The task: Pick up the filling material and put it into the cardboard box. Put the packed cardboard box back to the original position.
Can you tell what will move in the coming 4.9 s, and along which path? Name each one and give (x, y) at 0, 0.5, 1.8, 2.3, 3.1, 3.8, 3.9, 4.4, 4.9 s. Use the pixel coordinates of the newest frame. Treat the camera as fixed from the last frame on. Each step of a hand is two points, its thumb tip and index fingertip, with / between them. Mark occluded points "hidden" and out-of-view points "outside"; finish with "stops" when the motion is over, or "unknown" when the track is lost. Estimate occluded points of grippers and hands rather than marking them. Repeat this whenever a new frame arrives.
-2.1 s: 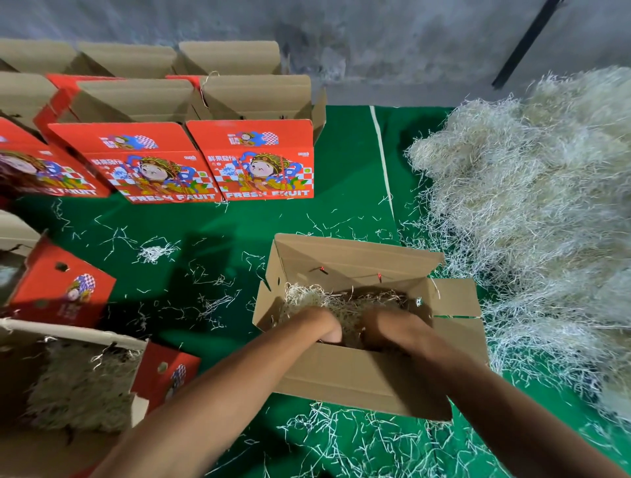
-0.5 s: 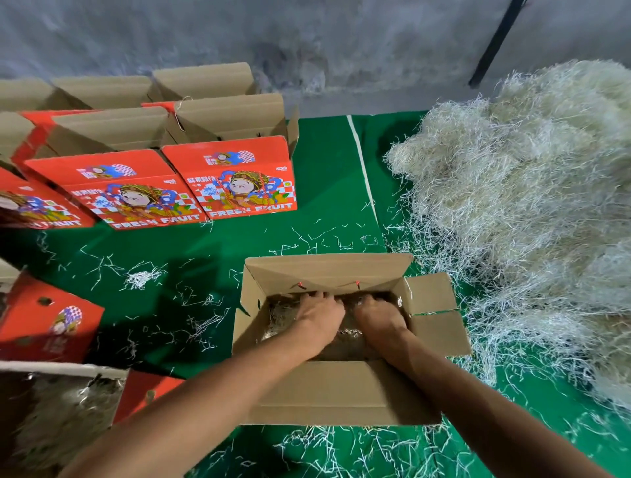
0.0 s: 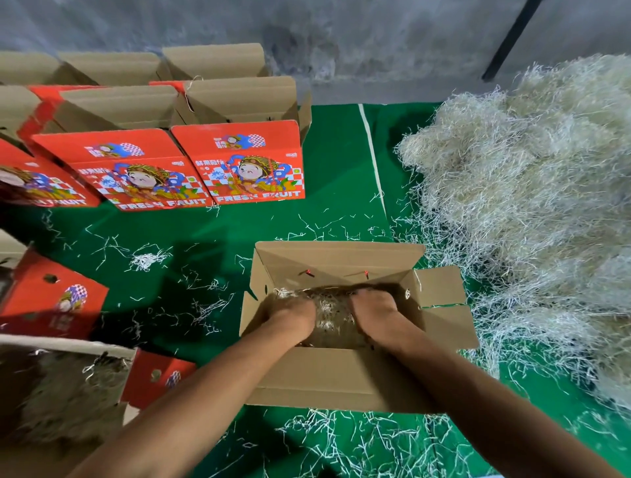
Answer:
red cardboard fruit box: (347, 320) (347, 320) (349, 324) (271, 299) (110, 286) (36, 275) (26, 277) (7, 269) (18, 252)
bunch of shredded paper filling: (333, 317) (330, 310) (336, 351) (312, 327) (136, 317) outside outside outside hidden
left hand: (292, 319)/(295, 315) (300, 324)/(296, 316) (367, 399)/(394, 375) (271, 339)/(287, 330) (89, 338)/(131, 330) (79, 307)/(74, 314) (68, 306)/(67, 307) (19, 302)/(30, 283) outside
right hand: (361, 312)/(356, 304) (339, 325)/(344, 323) (448, 303)/(441, 307) (346, 280)/(343, 305) (168, 273)/(172, 298) (105, 280)/(99, 301) (95, 280)/(82, 300) (28, 275)/(15, 299) outside

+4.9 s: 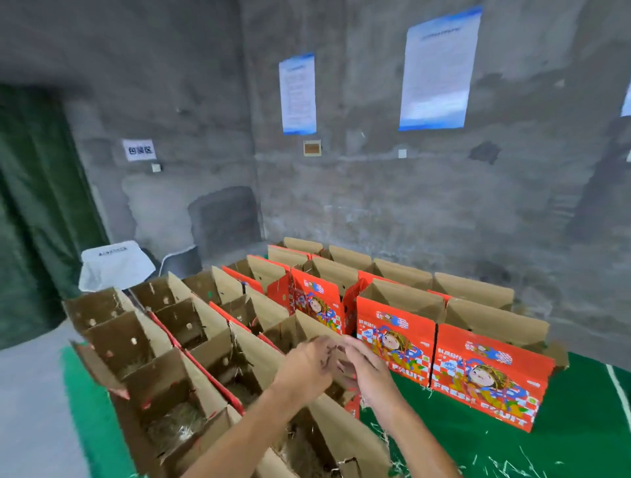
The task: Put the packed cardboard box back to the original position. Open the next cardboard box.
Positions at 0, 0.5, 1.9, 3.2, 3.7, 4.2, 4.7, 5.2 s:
red cardboard fruit box: (259, 279) (259, 279) (271, 285) (488, 442) outside outside outside outside
left hand: (333, 354)/(338, 345) (272, 299)/(273, 293) (293, 282)/(299, 279) outside outside outside outside outside
right hand: (347, 347)/(338, 337) (283, 299)/(284, 292) (293, 273)/(291, 284) outside outside outside outside outside

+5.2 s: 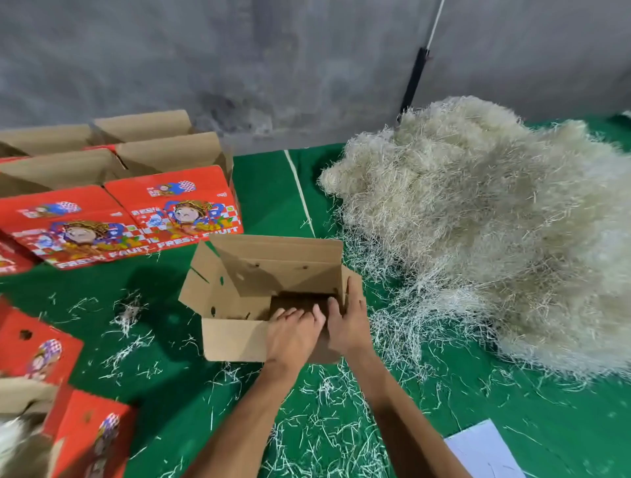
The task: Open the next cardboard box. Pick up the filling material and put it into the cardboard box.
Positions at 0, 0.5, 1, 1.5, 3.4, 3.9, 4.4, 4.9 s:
red cardboard fruit box: (274, 299) (251, 322) (254, 346) stops
bunch of shredded paper filling: hidden hidden hidden (567, 216) (225, 238) (221, 226) (216, 213) (200, 247)
left hand: (309, 306)/(302, 332) (316, 319)/(318, 308) (513, 244)/(518, 200) (563, 237)/(539, 222) (184, 214)/(214, 221) unknown
right hand: (331, 301)/(343, 281) (322, 295)/(319, 281) (539, 196)/(548, 180) (568, 250)/(586, 225) (280, 212)/(280, 229) unknown

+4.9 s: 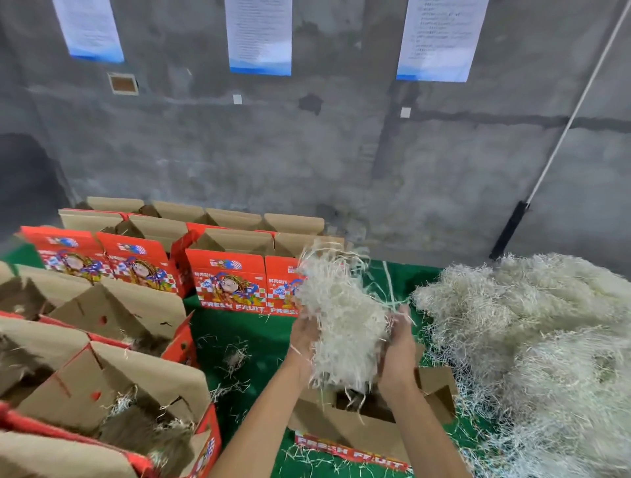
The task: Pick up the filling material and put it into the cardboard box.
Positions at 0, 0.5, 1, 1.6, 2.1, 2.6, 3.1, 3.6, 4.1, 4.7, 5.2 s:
bunch of shredded paper filling: (343, 320) (344, 324) (358, 336) (363, 342) (359, 340) (331, 338) (353, 357) (349, 346) (360, 350) (368, 343) (364, 333)
left hand: (315, 318)/(331, 315) (294, 317)/(294, 301) (318, 295)/(323, 309) (327, 315)/(312, 327) (312, 307)/(302, 312) (329, 313)/(307, 316) (333, 303)/(326, 319) (303, 291)/(307, 312) (297, 310)/(302, 328) (303, 298)/(316, 325) (324, 286)/(307, 299)
right hand: (380, 319)/(376, 316) (416, 305)/(412, 324) (402, 332)/(397, 345) (387, 319)/(393, 328) (424, 311)/(426, 326) (395, 313)/(377, 322) (384, 318)/(396, 360) (404, 314)/(401, 343) (421, 308)/(415, 326) (436, 297)/(423, 327) (418, 302)/(413, 315)

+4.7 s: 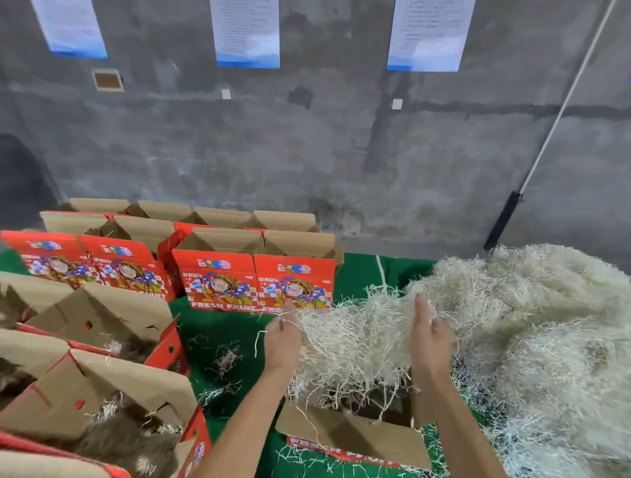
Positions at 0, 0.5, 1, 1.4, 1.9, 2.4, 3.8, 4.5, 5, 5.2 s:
bunch of shredded paper filling: (355, 343) (352, 333) (356, 352) (357, 350) (355, 353) (358, 370) (346, 397) (343, 396) (342, 395) (351, 406)
left hand: (288, 299)/(303, 326) (308, 286)/(294, 299) (323, 309)/(324, 335) (321, 311)/(328, 328) (293, 323)/(297, 330) (283, 318)/(282, 349) (325, 398)/(328, 398) (319, 387)/(319, 388) (314, 401)/(313, 404) (321, 416)/(322, 422)
right hand: (424, 295)/(411, 326) (405, 301)/(401, 313) (380, 335)/(371, 337) (391, 323)/(383, 334) (409, 318)/(411, 339) (421, 333)/(424, 356) (366, 409)/(360, 405) (343, 404)/(342, 402) (359, 410)/(357, 415) (379, 444)/(384, 446)

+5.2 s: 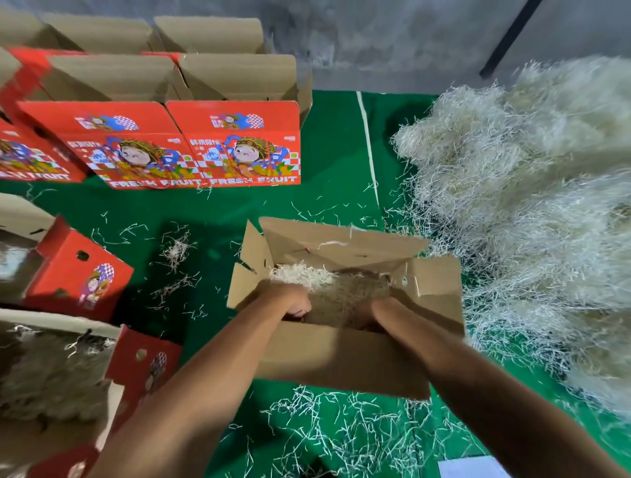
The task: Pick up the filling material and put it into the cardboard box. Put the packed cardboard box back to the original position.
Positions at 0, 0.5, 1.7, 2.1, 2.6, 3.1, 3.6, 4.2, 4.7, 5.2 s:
red cardboard fruit box: (342, 304) (342, 304) (342, 304) (347, 296) (338, 293) (326, 290) (312, 282) (258, 278) (129, 277) (80, 269)
bunch of shredded paper filling: (330, 294) (327, 292) (332, 316) (325, 310) (345, 316) (318, 306) hidden hidden hidden (55, 277)
left hand: (296, 307)/(297, 312) (300, 306)/(302, 292) (307, 324)/(298, 318) (386, 339)/(368, 348) (400, 388)/(407, 346) (379, 340)/(385, 333) (383, 309)/(354, 305) (335, 316)/(291, 308) (187, 318)/(145, 311) (149, 300)/(138, 300)
right hand: (361, 319)/(365, 317) (335, 305)/(329, 280) (352, 328)/(354, 321) (406, 293)/(399, 289) (417, 305)/(439, 293) (431, 274)/(434, 261) (385, 265)/(384, 246) (327, 262)/(326, 243) (201, 265)/(202, 246) (150, 256)/(158, 259)

